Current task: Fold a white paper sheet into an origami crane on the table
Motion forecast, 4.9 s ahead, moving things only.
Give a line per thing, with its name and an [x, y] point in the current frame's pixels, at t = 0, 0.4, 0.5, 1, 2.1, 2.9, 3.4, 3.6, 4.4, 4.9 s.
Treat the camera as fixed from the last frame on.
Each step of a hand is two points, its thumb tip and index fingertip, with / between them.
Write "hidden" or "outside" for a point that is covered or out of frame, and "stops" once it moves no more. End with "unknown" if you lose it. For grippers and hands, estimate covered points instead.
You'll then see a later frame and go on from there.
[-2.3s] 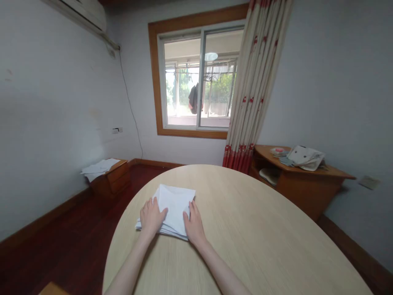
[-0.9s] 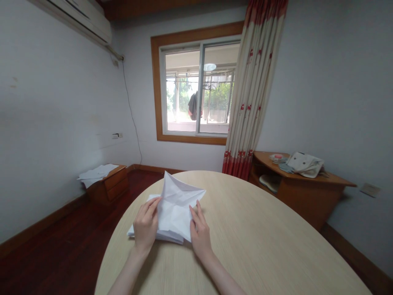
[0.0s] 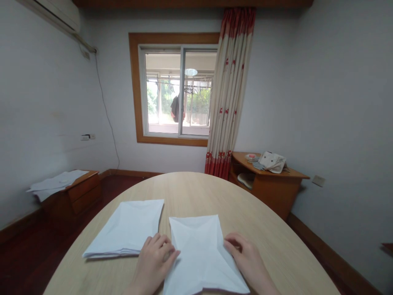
white square paper sheet: [199, 250] [197, 254] [197, 256] [199, 259] [202, 263] [198, 268] [198, 272] [197, 272] stops
left hand: [177, 248]/[174, 256] [172, 246]/[173, 242] [172, 248]/[173, 246] [172, 250]/[170, 252] [168, 247]/[172, 220] [174, 260]/[171, 231] [182, 256]/[186, 254] [186, 271]/[191, 265] [188, 278]/[192, 252] [190, 288]/[194, 255]
right hand: [226, 241]/[223, 245] [222, 242]/[226, 257] [221, 240]/[227, 256] [222, 249]/[222, 251] [226, 249]/[236, 215] [238, 254]/[219, 236] [216, 256]/[209, 263] [209, 268]/[202, 266] [199, 284]/[194, 252] outside/[196, 252]

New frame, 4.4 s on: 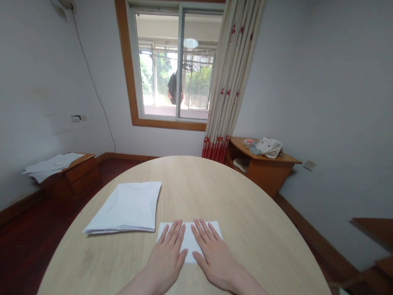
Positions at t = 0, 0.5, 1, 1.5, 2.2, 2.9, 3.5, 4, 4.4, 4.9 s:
white square paper sheet: [190, 242] [191, 242] [193, 242] [190, 242] [189, 240] [196, 239] [198, 256] [199, 251] [198, 247] [195, 248]
left hand: [184, 248]/[188, 227] [186, 256]/[190, 230] [186, 256]/[188, 229] [180, 236]/[180, 215] [174, 224]/[175, 213] [182, 261]/[185, 226] [177, 234]/[183, 216] [175, 226]/[177, 208] [186, 246]/[193, 238] [188, 254]/[197, 233]
right hand: [194, 253]/[190, 227] [194, 261]/[192, 227] [199, 261]/[199, 226] [199, 259]/[200, 225] [203, 247]/[200, 224] [210, 266]/[205, 226] [220, 240]/[209, 220] [223, 224]/[224, 205] [213, 233]/[206, 224] [199, 250]/[195, 230]

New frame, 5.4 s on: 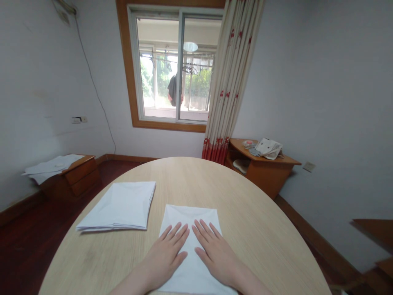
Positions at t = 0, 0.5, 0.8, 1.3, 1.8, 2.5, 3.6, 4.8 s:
left hand: [185, 253]/[193, 231] [183, 246]/[192, 237] [174, 237]/[183, 236] [179, 245]/[186, 230] [178, 244]/[176, 212] [167, 232]/[175, 206] [166, 223]/[167, 204] [170, 229]/[164, 204]
right hand: [196, 248]/[190, 227] [200, 248]/[195, 231] [205, 244]/[200, 241] [206, 239]/[200, 242] [210, 235]/[208, 211] [213, 235]/[216, 202] [225, 225]/[214, 211] [208, 233]/[222, 204]

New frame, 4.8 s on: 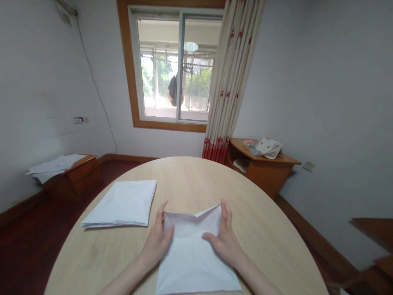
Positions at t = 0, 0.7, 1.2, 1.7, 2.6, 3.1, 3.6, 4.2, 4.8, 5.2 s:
white square paper sheet: [194, 247] [193, 243] [193, 235] [195, 237] [192, 237] [192, 237] [193, 237] [193, 238] [192, 237] [194, 239]
left hand: [171, 225]/[166, 202] [169, 221]/[170, 202] [166, 227]/[178, 215] [179, 232]/[184, 222] [184, 243]/[188, 237] [187, 243]/[191, 224] [187, 245]/[190, 223] [183, 265]/[192, 231] [181, 250]/[188, 239] [179, 234]/[186, 229]
right hand: [208, 230]/[222, 202] [213, 221]/[220, 200] [221, 223]/[209, 220] [218, 231]/[206, 225] [198, 240]/[190, 224] [197, 244]/[191, 222] [196, 246]/[197, 220] [198, 246]/[196, 221] [202, 270]/[197, 224] [211, 244]/[201, 225]

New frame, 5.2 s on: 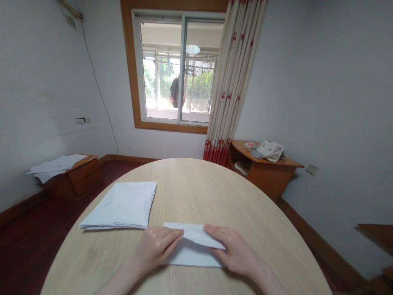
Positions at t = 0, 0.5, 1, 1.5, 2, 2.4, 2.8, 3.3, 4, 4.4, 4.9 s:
white square paper sheet: [194, 244] [195, 256] [196, 255] [193, 250] [192, 251] [194, 249] [194, 246] [194, 243] [194, 245] [196, 254] [198, 261]
left hand: [178, 238]/[186, 234] [168, 233]/[179, 221] [169, 229]/[180, 219] [174, 235]/[180, 222] [171, 240]/[188, 228] [178, 242]/[190, 234] [176, 242]/[185, 223] [173, 242]/[174, 207] [170, 233]/[179, 209] [179, 241]/[187, 233] [185, 240]/[189, 249]
right hand: [212, 249]/[202, 230] [225, 237]/[215, 211] [219, 226]/[220, 206] [210, 237]/[202, 228] [202, 254]/[195, 234] [203, 245]/[197, 229] [206, 240]/[204, 217] [210, 240]/[210, 208] [211, 230]/[213, 205] [218, 229]/[210, 211] [213, 230]/[206, 235]

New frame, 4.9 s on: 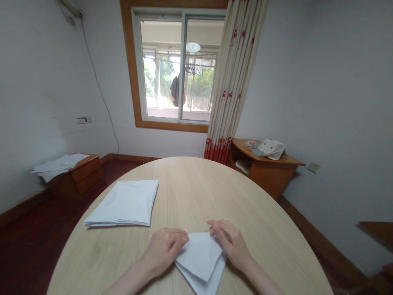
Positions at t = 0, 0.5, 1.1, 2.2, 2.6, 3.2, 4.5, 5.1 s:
white square paper sheet: [200, 256] [196, 252] [194, 246] [194, 247] [196, 248] [197, 248] [199, 239] [199, 232]
left hand: [187, 235]/[191, 244] [189, 251]/[190, 233] [189, 249]/[192, 228] [193, 268]/[191, 228] [192, 266]/[193, 228] [191, 273]/[192, 228] [178, 233]/[181, 206] [188, 253]/[194, 233]
right hand: [215, 226]/[208, 231] [203, 240]/[196, 237] [200, 239]/[194, 224] [198, 259]/[200, 220] [198, 253]/[201, 221] [206, 277]/[199, 226] [219, 223]/[215, 207] [222, 221]/[218, 205]

